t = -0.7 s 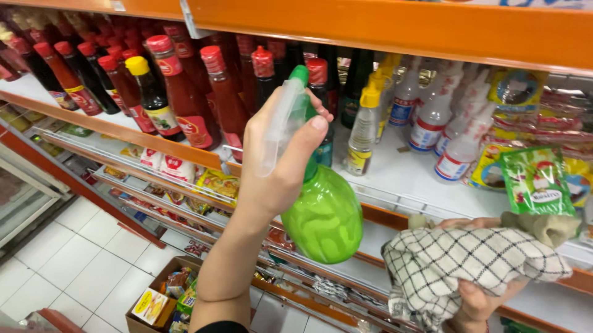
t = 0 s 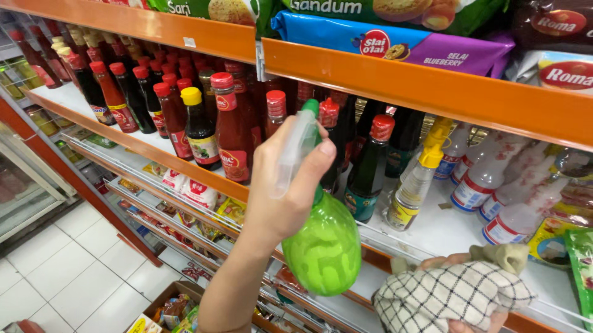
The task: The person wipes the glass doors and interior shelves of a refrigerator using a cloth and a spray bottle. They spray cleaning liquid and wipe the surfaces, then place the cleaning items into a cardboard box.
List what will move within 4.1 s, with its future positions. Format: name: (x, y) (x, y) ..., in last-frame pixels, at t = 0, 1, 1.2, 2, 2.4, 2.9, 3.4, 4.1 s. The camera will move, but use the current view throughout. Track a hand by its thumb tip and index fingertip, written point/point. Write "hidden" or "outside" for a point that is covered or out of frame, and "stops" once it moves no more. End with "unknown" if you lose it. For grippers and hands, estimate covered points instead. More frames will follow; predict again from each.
green spray bottle: (318, 220) outside outside outside outside outside outside outside
checkered cloth bundle: (449, 294) outside outside outside outside outside outside outside
left hand: (331, 149)/(326, 147) outside outside outside outside outside outside outside
right hand: (452, 320)/(475, 262) outside outside outside outside outside outside outside

